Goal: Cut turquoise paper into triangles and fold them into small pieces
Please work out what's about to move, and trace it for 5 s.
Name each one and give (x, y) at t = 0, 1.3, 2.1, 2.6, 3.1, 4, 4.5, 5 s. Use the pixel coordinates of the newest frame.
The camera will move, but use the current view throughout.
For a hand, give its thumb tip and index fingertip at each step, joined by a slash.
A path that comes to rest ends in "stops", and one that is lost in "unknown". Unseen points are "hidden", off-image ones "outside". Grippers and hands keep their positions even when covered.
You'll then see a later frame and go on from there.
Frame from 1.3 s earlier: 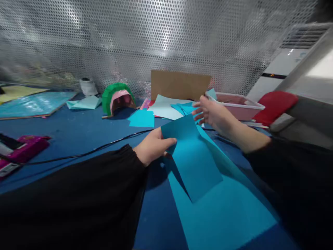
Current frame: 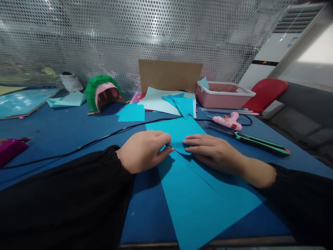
small turquoise paper piece: (181, 144) (178, 147) (178, 148) (178, 149) (183, 148) (187, 145) (190, 146) (187, 144)
left hand: (171, 150)/(167, 148) (171, 163)/(168, 138) (174, 165)/(171, 140) (175, 178)/(175, 156) (176, 179)/(172, 158) (177, 174)/(171, 156) (181, 172)/(181, 155) (186, 194)/(177, 152)
right hand: (194, 153)/(185, 153) (196, 165)/(184, 161) (196, 165)/(184, 162) (196, 165)/(184, 162) (190, 149)/(176, 146) (212, 144)/(206, 151) (213, 149)/(215, 156) unknown

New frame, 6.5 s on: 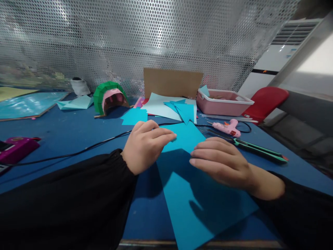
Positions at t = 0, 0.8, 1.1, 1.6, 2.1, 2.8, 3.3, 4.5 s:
small turquoise paper piece: (183, 141) (189, 157) (186, 148) (184, 140) (183, 146) (179, 143) (177, 144) (175, 145)
left hand: (168, 138)/(175, 136) (175, 168)/(184, 155) (169, 149)/(175, 152) (172, 151)/(172, 147) (173, 157)/(172, 142) (173, 155)/(164, 130) (173, 156)/(164, 130) (166, 151)/(162, 132)
right hand: (199, 161)/(189, 161) (198, 156)/(187, 159) (191, 155)/(186, 151) (193, 158)/(186, 142) (190, 158)/(186, 156) (187, 154)/(201, 158) (187, 155)/(199, 157) (190, 154)/(173, 159)

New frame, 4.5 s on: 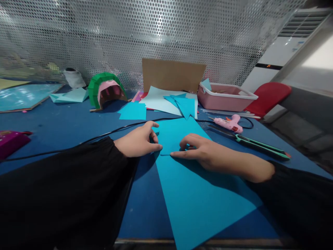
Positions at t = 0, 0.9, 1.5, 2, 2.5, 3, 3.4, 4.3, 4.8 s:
green and black utility knife: (254, 143) (254, 143) (254, 143) (254, 143) (254, 143) (254, 143) (254, 143) (254, 143) (247, 142)
left hand: (164, 147)/(160, 128) (166, 142)/(161, 130) (168, 156)/(166, 120) (166, 157)/(162, 127) (165, 157)/(155, 122) (159, 148)/(158, 129) (164, 150)/(161, 134) (170, 153)/(170, 132) (174, 159)/(167, 138)
right hand: (190, 151)/(172, 156) (179, 147)/(172, 135) (181, 151)/(192, 112) (181, 152)/(190, 116) (181, 151)/(189, 114) (184, 153)/(170, 155) (178, 155)/(160, 160) (242, 136)/(238, 131) (246, 145)/(243, 138)

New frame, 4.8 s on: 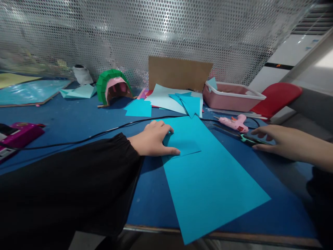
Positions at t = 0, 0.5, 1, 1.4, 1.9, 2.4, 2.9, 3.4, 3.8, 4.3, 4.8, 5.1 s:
small turquoise paper piece: (182, 142) (184, 143) (186, 143) (187, 144) (188, 146) (187, 148) (184, 149) (178, 148) stops
green and black utility knife: (253, 141) (238, 134) (223, 148) (221, 146) (217, 148) (215, 151) (210, 154) (217, 149) (217, 147) (214, 152) (212, 154) (210, 154)
left hand: (180, 153)/(173, 134) (179, 155)/(177, 140) (175, 153)/(195, 154) (172, 155)/(193, 151) (171, 155)/(193, 152) (172, 155)/(192, 151) (172, 155)/(191, 152) (177, 157)/(189, 150) (179, 150)/(182, 143) stops
right hand: (252, 144)/(249, 137) (236, 138)/(228, 130) (224, 151)/(208, 146) (219, 152)/(203, 149) (219, 153)/(202, 152) (215, 156)/(199, 156) (213, 159)/(196, 158) (222, 153)/(203, 152) (222, 150)/(203, 150) (216, 156)/(198, 156) stops

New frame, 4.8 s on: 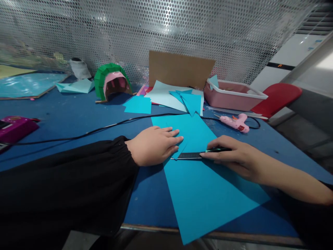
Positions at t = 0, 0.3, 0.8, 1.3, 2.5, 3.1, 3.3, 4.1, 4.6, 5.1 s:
small turquoise paper piece: (177, 147) (177, 147) (179, 147) (180, 145) (169, 127) (152, 84) (142, 92) (137, 95) stops
large turquoise paper sheet: (204, 179) (204, 179) (204, 179) (204, 179) (204, 179) (204, 179) (204, 179) (200, 166) (199, 163) (191, 156)
green and black utility knife: (212, 153) (210, 153) (228, 149) (237, 140) (232, 133) stops
turquoise paper triangle: hidden hidden hidden hidden (210, 93) (191, 87) (206, 76) (213, 67) stops
left hand: (178, 148)/(184, 140) (178, 148)/(184, 139) (179, 145)/(180, 132) (182, 150)/(179, 137) (165, 139)/(171, 132) (141, 80)/(141, 79) (139, 83)/(135, 78) (171, 135)/(165, 115) (167, 125)/(156, 113) (156, 96)/(152, 96)
right hand: (219, 157)/(200, 156) (217, 158)/(199, 157) (231, 151)/(218, 150) (227, 138)/(219, 137) (215, 103)/(213, 105) (191, 80)/(191, 77) (200, 84)/(198, 80) (195, 145)/(193, 124) (198, 147)/(191, 124) (210, 119)/(209, 127)

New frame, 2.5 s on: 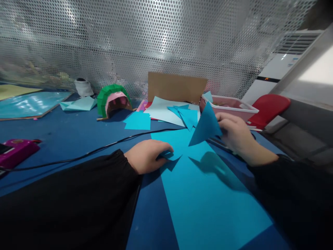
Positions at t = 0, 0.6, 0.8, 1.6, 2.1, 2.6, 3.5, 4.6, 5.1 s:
small turquoise paper piece: (171, 151) (154, 110) (144, 115) (141, 121) stops
large turquoise paper sheet: (208, 193) (208, 193) (208, 193) (203, 187) (201, 185) (193, 178) (210, 177) (217, 181) (206, 190)
turquoise paper triangle: (206, 126) (188, 111) (198, 108) (202, 116) stops
left hand: (167, 160)/(172, 153) (143, 105)/(143, 103) (141, 106)/(137, 101) (172, 157)/(165, 135) (168, 146)/(157, 133) (157, 121)/(153, 119) (175, 169)/(175, 164) (174, 177)/(174, 167) unknown
right hand: (211, 125)/(210, 128) (188, 101)/(188, 98) (197, 105)/(195, 102) (196, 166)/(193, 143) (199, 169)/(191, 144) (208, 142)/(208, 148) (218, 137)/(221, 138) (228, 131)/(215, 132) (216, 173)/(195, 157)

